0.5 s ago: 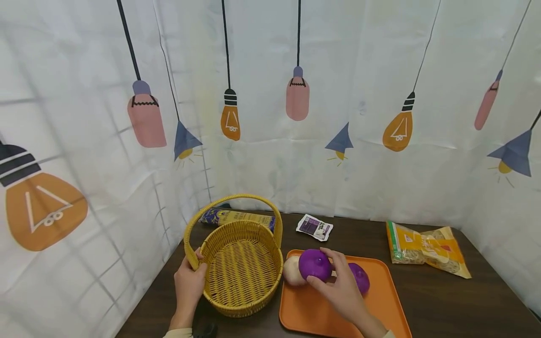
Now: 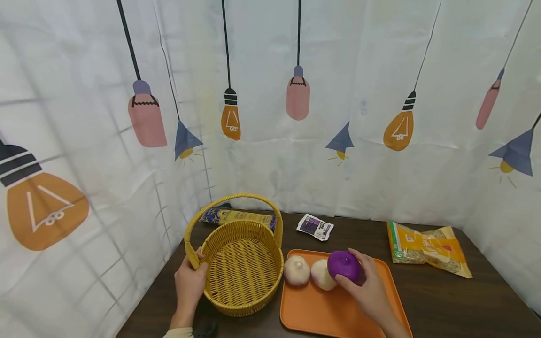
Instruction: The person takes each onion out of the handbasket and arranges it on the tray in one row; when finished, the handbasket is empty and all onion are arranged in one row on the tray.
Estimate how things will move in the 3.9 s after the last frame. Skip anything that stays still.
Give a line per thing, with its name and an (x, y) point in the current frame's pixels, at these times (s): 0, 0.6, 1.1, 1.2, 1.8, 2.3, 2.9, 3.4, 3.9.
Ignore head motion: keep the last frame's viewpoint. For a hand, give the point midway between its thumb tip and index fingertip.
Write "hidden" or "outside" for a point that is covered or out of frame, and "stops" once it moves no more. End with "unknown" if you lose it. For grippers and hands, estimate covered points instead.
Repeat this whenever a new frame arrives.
purple onion: (344, 268) (368, 269) (387, 275) (391, 276) (392, 281) (389, 282) stops
right hand: (335, 264) (362, 264) (382, 269) (387, 271) (387, 278) (383, 279) (381, 280) (380, 280) (390, 274)

